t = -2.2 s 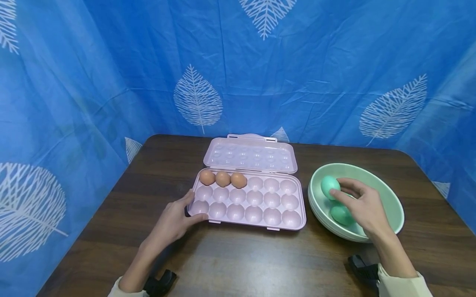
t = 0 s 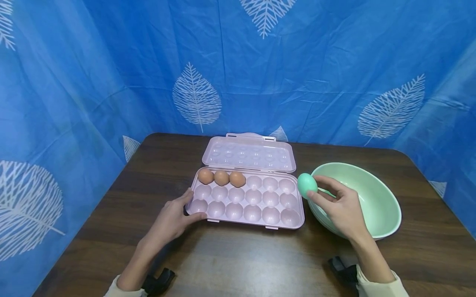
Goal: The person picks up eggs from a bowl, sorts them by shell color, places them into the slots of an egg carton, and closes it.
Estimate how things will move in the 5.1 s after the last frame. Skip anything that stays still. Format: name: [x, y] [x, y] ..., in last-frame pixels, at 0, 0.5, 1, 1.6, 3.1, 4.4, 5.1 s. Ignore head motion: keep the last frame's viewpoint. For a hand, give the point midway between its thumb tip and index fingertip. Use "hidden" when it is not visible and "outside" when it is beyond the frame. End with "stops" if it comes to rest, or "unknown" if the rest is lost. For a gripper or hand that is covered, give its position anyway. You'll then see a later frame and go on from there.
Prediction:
green egg: [307, 186] [302, 188] [300, 188] [293, 189] [270, 188] [249, 184] [246, 185]
right hand: [312, 186] [307, 189] [305, 189] [297, 190] [273, 188] [251, 184] [248, 186]

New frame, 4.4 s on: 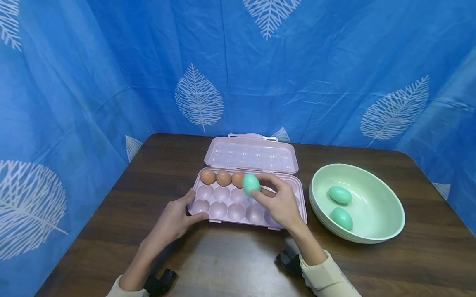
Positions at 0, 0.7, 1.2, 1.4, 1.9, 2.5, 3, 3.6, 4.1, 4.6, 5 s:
green egg: [251, 186] [248, 186] [246, 187] [246, 187] [243, 186] [230, 188] [220, 190] [212, 191] [209, 190] [203, 188] [202, 188]
right hand: [254, 185] [251, 187] [248, 187] [247, 187] [245, 187] [232, 188] [222, 191] [214, 188] [210, 189] [203, 187] [202, 188]

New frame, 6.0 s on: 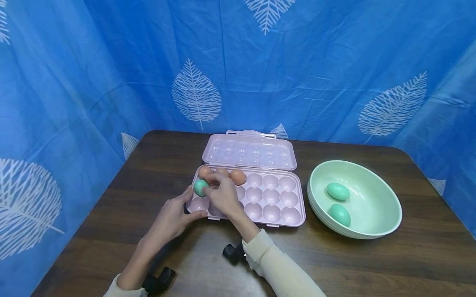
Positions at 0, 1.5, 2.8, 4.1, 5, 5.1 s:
right hand: [205, 183] [215, 183] [233, 179] [256, 182] [280, 188] [282, 188]

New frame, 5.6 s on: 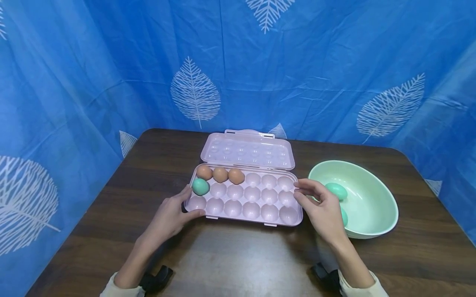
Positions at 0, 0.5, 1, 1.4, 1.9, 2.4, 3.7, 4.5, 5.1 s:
green egg: [342, 216] [342, 216] [342, 216] [342, 216] [342, 216] [331, 213] [329, 210] [333, 197] [334, 193]
right hand: [298, 187] [315, 190] [333, 195] [341, 199] [339, 203] [330, 209] [329, 209] [338, 197] [339, 193]

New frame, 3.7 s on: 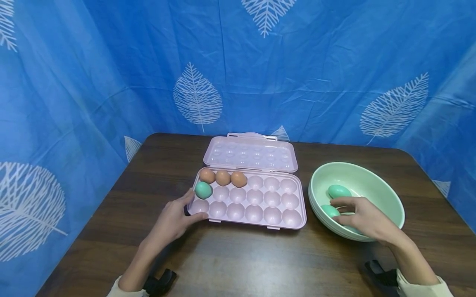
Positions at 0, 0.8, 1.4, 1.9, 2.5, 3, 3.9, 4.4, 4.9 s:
green egg: [331, 213] [335, 200] [335, 195] [331, 191] [322, 189] [302, 185] [286, 184] [279, 185] [271, 188]
right hand: [332, 211] [341, 199] [341, 195] [338, 190] [328, 188] [309, 184] [291, 184] [284, 186] [277, 188]

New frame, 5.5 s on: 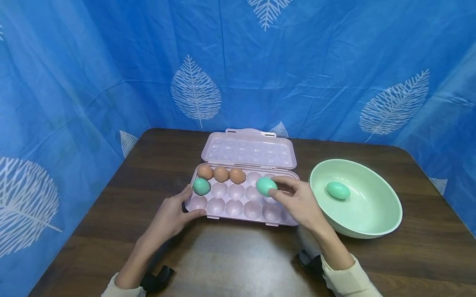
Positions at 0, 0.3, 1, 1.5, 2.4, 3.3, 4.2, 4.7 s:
green egg: [266, 186] [265, 190] [248, 195] [238, 194] [232, 193] [224, 190] [218, 190] [218, 189]
right hand: [271, 186] [269, 189] [251, 194] [241, 193] [234, 190] [225, 187] [218, 188] [218, 188]

